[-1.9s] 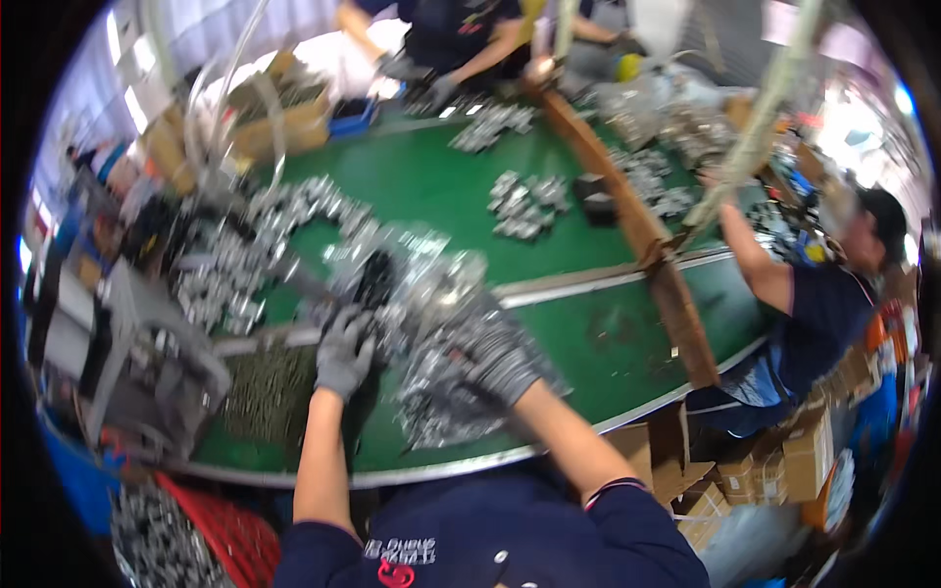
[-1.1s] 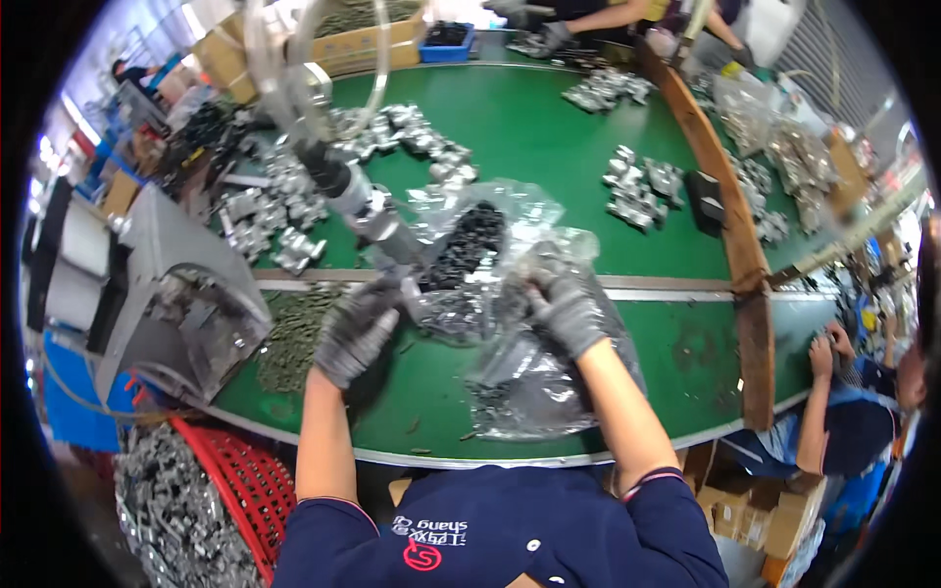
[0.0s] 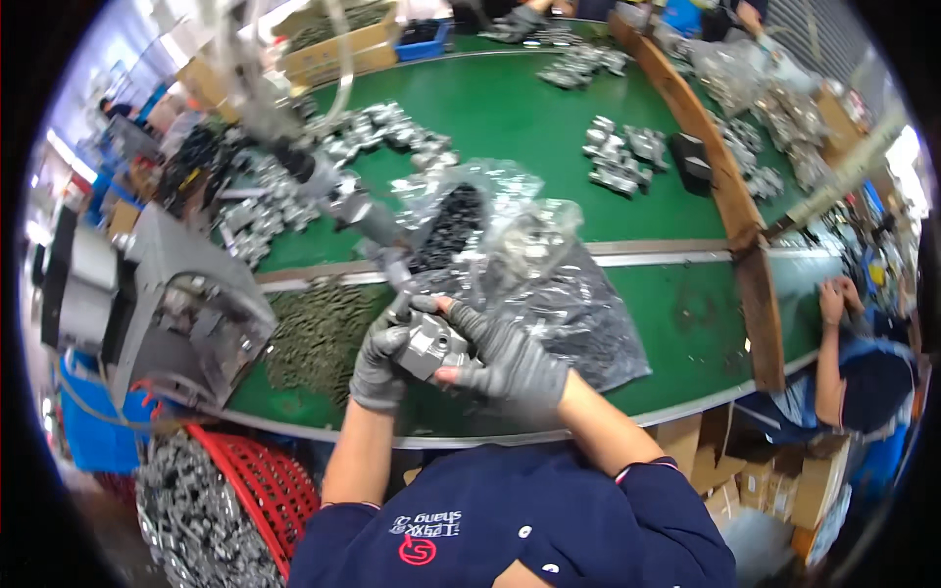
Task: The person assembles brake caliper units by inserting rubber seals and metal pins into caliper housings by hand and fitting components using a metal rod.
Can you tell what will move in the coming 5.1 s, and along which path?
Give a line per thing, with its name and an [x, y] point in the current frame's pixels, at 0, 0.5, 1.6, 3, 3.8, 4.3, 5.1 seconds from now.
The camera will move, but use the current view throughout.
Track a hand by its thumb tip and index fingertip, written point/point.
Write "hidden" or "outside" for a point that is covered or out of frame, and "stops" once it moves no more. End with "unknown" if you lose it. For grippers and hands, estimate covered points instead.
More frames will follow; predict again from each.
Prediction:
silver caliper housing: [431, 347] [561, 381] [643, 303] [648, 312] [514, 317] [422, 387] [428, 350]
left hand: [397, 341]/[431, 306] [570, 355]/[568, 332] [653, 311]/[651, 277] [643, 321]/[646, 292] [498, 275]/[508, 264] [420, 392]/[405, 362] [442, 359]/[429, 346]
right hand: [444, 374]/[439, 306] [575, 379]/[583, 338] [640, 336]/[652, 308] [632, 334]/[649, 312] [602, 373]/[598, 359] [509, 353]/[504, 336] [464, 375]/[466, 364]

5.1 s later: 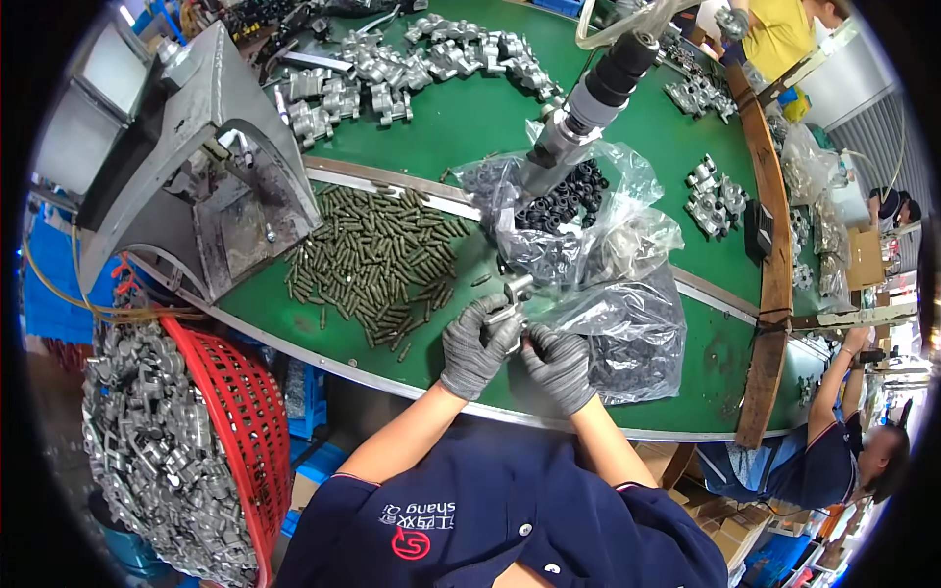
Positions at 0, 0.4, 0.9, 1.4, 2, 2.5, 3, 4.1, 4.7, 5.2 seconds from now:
silver caliper housing: [507, 309] [431, 303] [440, 303] [525, 333] [522, 386] [500, 335] [524, 340] [586, 379] [560, 365] [576, 383]
left hand: [515, 322]/[501, 303] [412, 294]/[412, 274] [452, 317]/[430, 287] [534, 355]/[524, 326] [542, 375]/[538, 339] [492, 333]/[512, 288] [534, 332]/[527, 279] [600, 392]/[606, 317] [557, 366]/[580, 325] [582, 404]/[610, 351]
right hand: [524, 344]/[526, 332] [518, 320]/[514, 306] [497, 287]/[499, 275] [540, 340]/[534, 326] [553, 345]/[549, 333] [563, 205]/[576, 204] [581, 237]/[583, 228] [615, 357]/[617, 340] [584, 363]/[578, 343] [589, 387]/[584, 362]

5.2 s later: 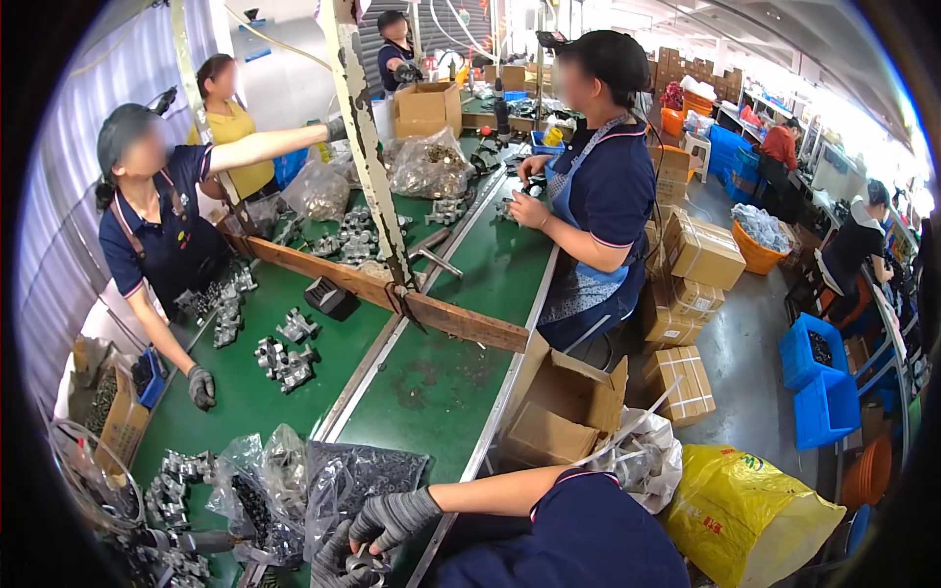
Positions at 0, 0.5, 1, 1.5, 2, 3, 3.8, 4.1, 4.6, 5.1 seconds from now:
right hand: [376, 554]/[358, 549] [375, 564]/[365, 557] [376, 557]/[370, 551] [373, 547]/[366, 543] [377, 560]/[371, 550] [378, 543]/[363, 533] [384, 542]/[362, 530] [380, 544]/[362, 529] [376, 546]/[373, 545] [381, 544]/[369, 533]

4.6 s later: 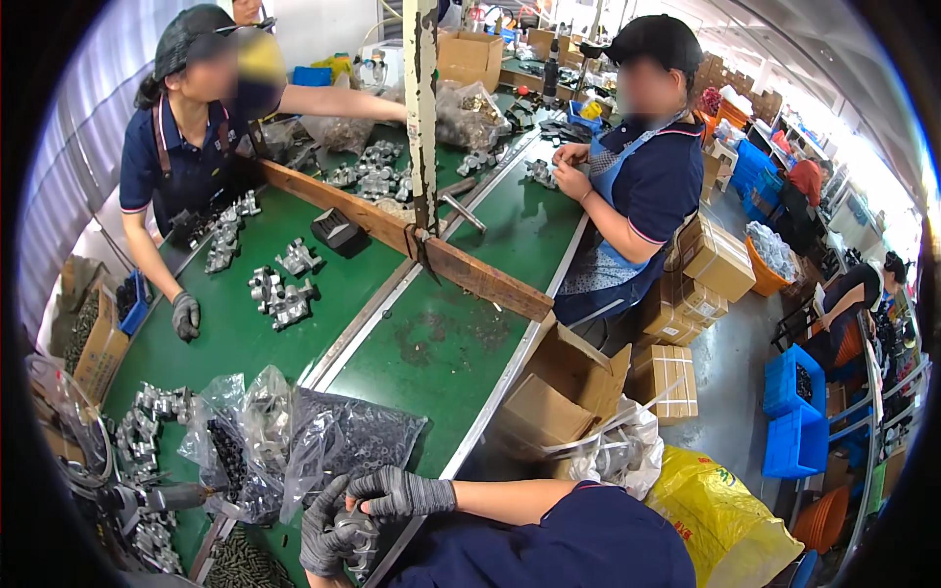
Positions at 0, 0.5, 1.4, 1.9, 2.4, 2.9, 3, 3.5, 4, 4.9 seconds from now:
silver caliper housing: [357, 535] [356, 526] [347, 527] [347, 510] [344, 501] [342, 476] [342, 482] [301, 572] [321, 534] [316, 529]
left hand: [356, 532]/[341, 483] [358, 520]/[336, 483] [345, 525]/[336, 470] [332, 509]/[336, 487] [322, 496]/[329, 474] [330, 505]/[310, 469] [375, 511]/[317, 470] [323, 583]/[282, 550] [341, 535]/[291, 509] [281, 545]/[262, 528]
right hand: [362, 513]/[357, 511] [365, 509]/[352, 496] [360, 512]/[354, 498] [368, 500]/[363, 483] [375, 491]/[361, 488] [365, 487]/[359, 457] [360, 494]/[351, 458] [346, 573]/[306, 551] [254, 434]/[262, 426] [270, 417]/[263, 408]

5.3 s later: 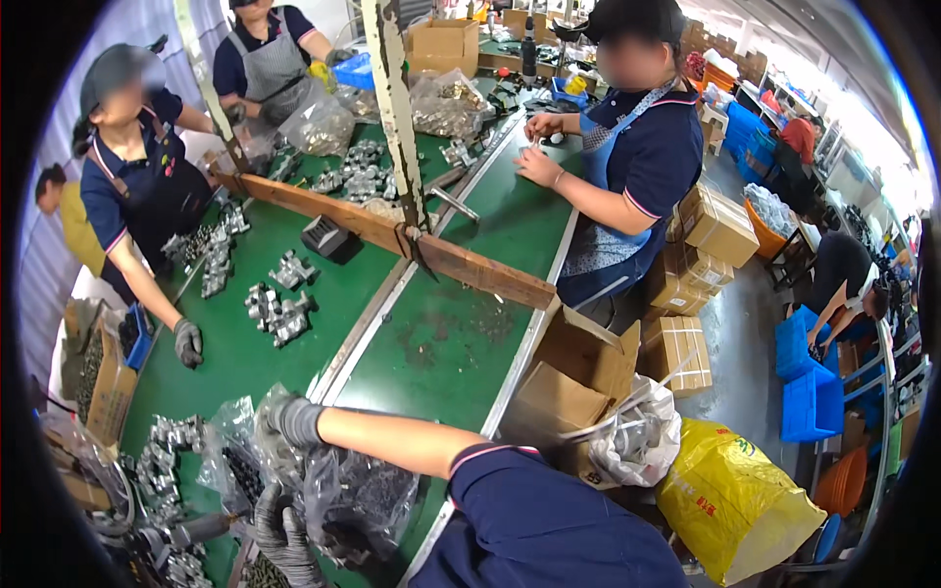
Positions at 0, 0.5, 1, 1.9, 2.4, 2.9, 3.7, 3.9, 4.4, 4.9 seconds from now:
silver caliper housing with bracket: hidden [534, 148] [522, 162] [507, 160] [523, 154] [525, 144] [523, 154] [524, 151] stops
dark brake pad: hidden hidden [534, 167] [543, 161] [562, 159] [550, 151] [535, 160] stops
left hand: [286, 513]/[270, 492] [468, 310]/[466, 288] [536, 152]/[517, 158] [508, 161]/[486, 156] [524, 156]/[520, 157] [531, 140]/[525, 152] [536, 138]/[522, 157] stops
right hand: [292, 440]/[278, 430] [570, 159]/[571, 161] [534, 159]/[536, 168] [548, 162]/[543, 158] [566, 156]/[562, 160] [555, 151]/[554, 152] [538, 162]/[541, 161] [536, 163]/[538, 160] [539, 159]/[542, 154] [541, 157]/[541, 154]

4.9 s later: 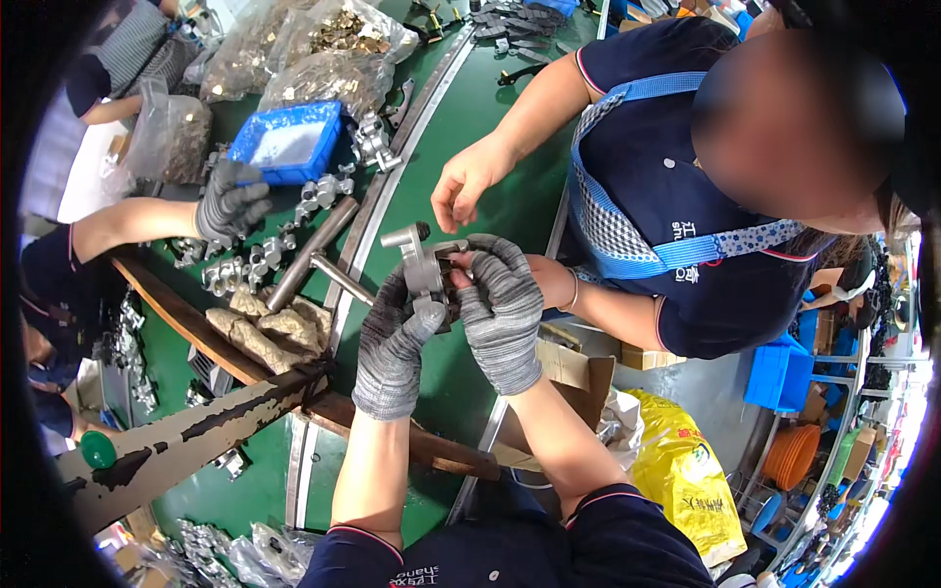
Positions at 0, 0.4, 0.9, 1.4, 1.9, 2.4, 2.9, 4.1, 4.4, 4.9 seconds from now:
silver caliper housing with bracket: [428, 273] [415, 277] [424, 280] [417, 278] [423, 285] [414, 295] [411, 295] [395, 307] [395, 302] [389, 321]
dark brake pad: [450, 269] [440, 268] [450, 278] [447, 267] [456, 279] [436, 290] [441, 288] [428, 295] [422, 290] [422, 313]
left hand: [437, 309]/[429, 258] [416, 307]/[419, 264] [427, 317]/[427, 269] [413, 310]/[419, 262] [416, 315]/[421, 265] [416, 322]/[425, 280] [403, 329]/[415, 281] [381, 355]/[390, 286] [379, 327]/[391, 278] [381, 370]/[384, 294]
right hand: [459, 270]/[460, 260] [449, 278]/[455, 263] [459, 267]/[462, 250] [444, 292]/[459, 255] [441, 290]/[458, 257] [446, 295]/[438, 265] [435, 300]/[430, 255] [418, 302]/[428, 282] [415, 310]/[416, 283] [413, 322]/[423, 296]

